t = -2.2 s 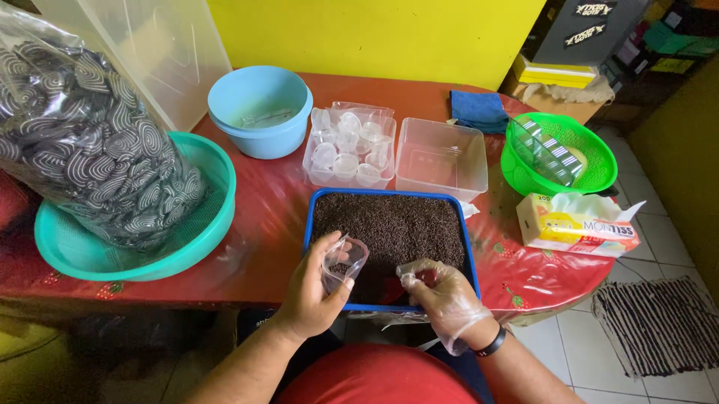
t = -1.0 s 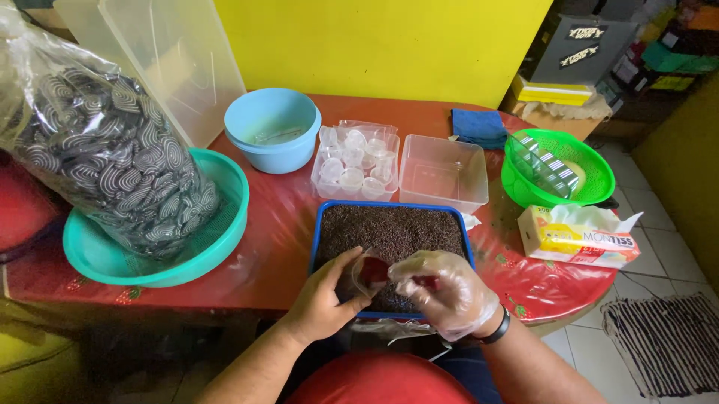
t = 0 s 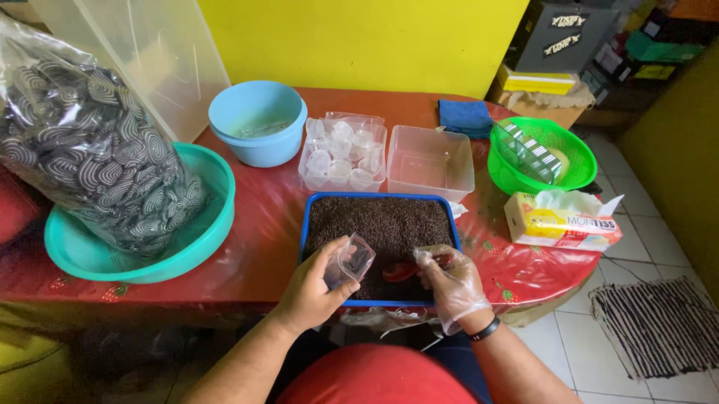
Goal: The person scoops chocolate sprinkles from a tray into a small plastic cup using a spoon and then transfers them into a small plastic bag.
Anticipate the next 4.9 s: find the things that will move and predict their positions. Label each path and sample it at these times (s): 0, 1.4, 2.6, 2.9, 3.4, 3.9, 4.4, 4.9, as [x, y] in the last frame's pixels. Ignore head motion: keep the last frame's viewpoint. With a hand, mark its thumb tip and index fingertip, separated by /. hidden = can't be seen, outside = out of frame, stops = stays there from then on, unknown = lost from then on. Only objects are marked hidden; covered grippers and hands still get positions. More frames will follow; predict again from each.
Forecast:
red plastic spoon: [411, 269] [408, 265] [407, 244] [413, 263] [412, 262] [419, 255] [410, 244] [412, 261]
right hand: [420, 258]/[423, 259] [417, 253]/[416, 253] [430, 243]/[426, 247] [424, 248]/[424, 254] [422, 249]/[423, 253] [442, 241]/[436, 243] [432, 243]/[427, 243] [421, 251]/[426, 252]

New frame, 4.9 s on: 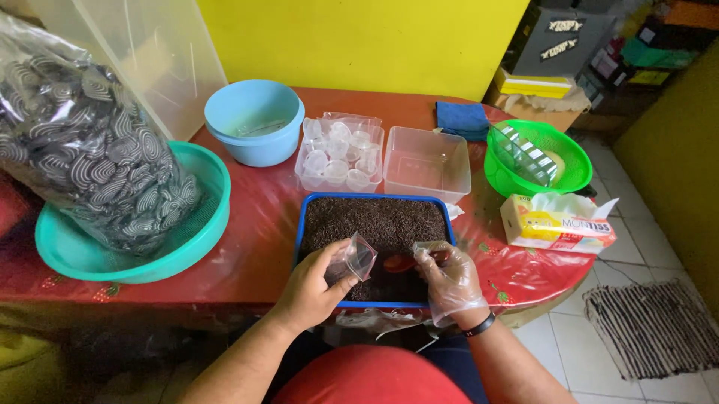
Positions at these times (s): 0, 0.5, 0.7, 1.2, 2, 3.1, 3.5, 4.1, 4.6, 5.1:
red plastic spoon: [409, 261] [410, 258] [410, 259] [411, 259] [406, 243] [401, 262] [410, 258] [411, 239] [407, 262] [401, 262]
right hand: [418, 251]/[423, 252] [418, 252]/[421, 251] [418, 252]/[422, 250] [422, 250]/[426, 250] [431, 243]/[427, 241] [408, 257]/[407, 251] [428, 247]/[422, 247] [435, 241]/[427, 238] [412, 251]/[414, 251] [409, 257]/[412, 254]

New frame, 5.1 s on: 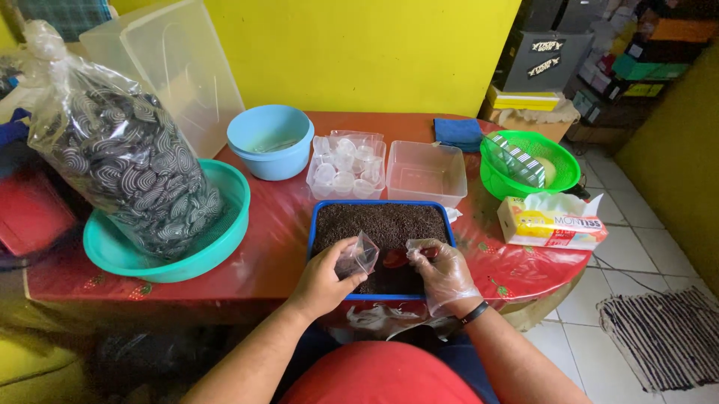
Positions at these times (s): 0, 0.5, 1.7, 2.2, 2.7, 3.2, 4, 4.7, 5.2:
red plastic spoon: [403, 257] [415, 246] [406, 257] [407, 255] [413, 245] [406, 240] [402, 258] [395, 244] [404, 264]
right hand: [411, 252]/[414, 250] [431, 232]/[431, 235] [415, 245]/[416, 244] [418, 244]/[418, 245] [432, 234]/[429, 235] [426, 239]/[421, 237] [412, 253]/[409, 248] [408, 247]/[404, 240] [416, 247]/[417, 252]

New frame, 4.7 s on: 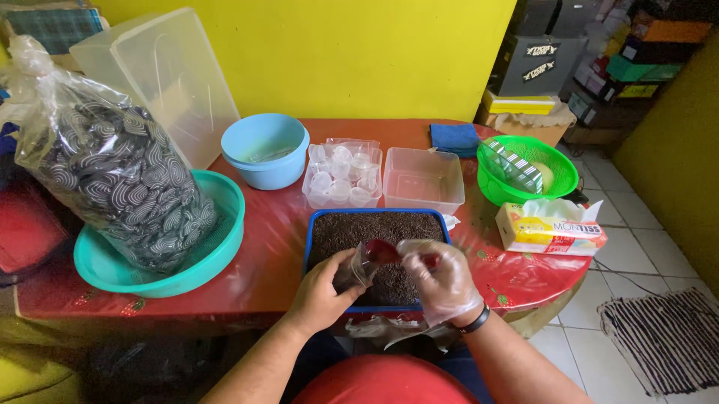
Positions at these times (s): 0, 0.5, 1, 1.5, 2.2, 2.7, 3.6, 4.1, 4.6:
red plastic spoon: [393, 255] [403, 274] [400, 274] [410, 263] [401, 275] [398, 273] [391, 259] [429, 290] [427, 283]
right hand: [407, 258]/[403, 251] [415, 256]/[416, 261] [406, 259]/[404, 259] [428, 249]/[426, 249] [410, 259]/[410, 262] [404, 263]/[404, 262] [408, 254]/[405, 255] [435, 272]/[437, 278] [435, 270]/[431, 268]

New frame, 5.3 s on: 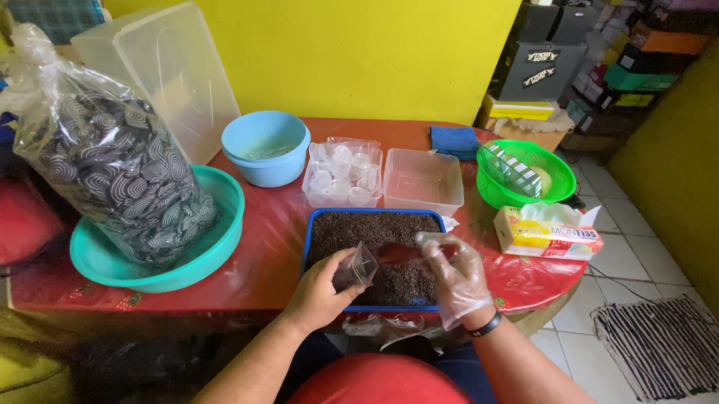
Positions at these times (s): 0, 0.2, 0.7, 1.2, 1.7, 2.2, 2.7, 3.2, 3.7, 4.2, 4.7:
red plastic spoon: [406, 254] [382, 264] [416, 290] [415, 285] [418, 254] [415, 255] [414, 280] [412, 277] [398, 255] [413, 285] [406, 277]
right hand: [426, 241]/[418, 242] [393, 259]/[386, 259] [423, 271]/[424, 277] [420, 271]/[418, 274] [438, 242]/[434, 244] [436, 240]/[430, 242] [420, 264]/[420, 272] [418, 259]/[416, 267] [413, 249]/[409, 248] [422, 264]/[420, 268] [410, 259]/[409, 266]

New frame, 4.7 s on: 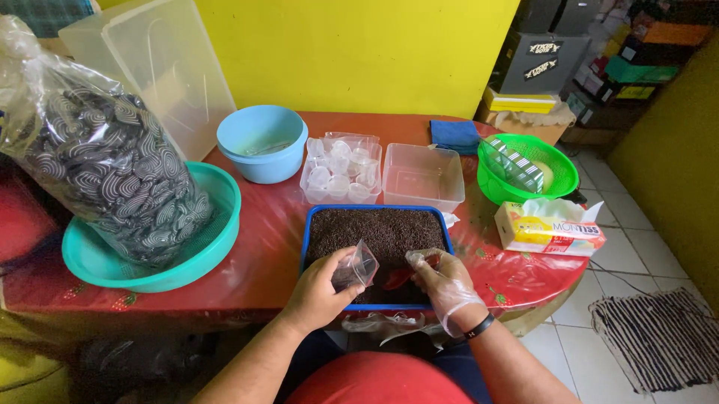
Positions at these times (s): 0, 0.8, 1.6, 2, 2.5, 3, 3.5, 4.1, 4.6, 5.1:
red plastic spoon: [407, 274] [390, 254] [426, 272] [428, 269] [382, 261] [417, 278] [417, 271] [419, 268] [386, 260] [413, 274]
right hand: [411, 256]/[410, 262] [406, 240]/[398, 240] [434, 252]/[435, 261] [444, 253]/[438, 252] [395, 267]/[388, 260] [425, 257]/[425, 263] [426, 255]/[424, 260] [434, 255]/[430, 254] [401, 267]/[393, 260] [420, 253]/[421, 262]

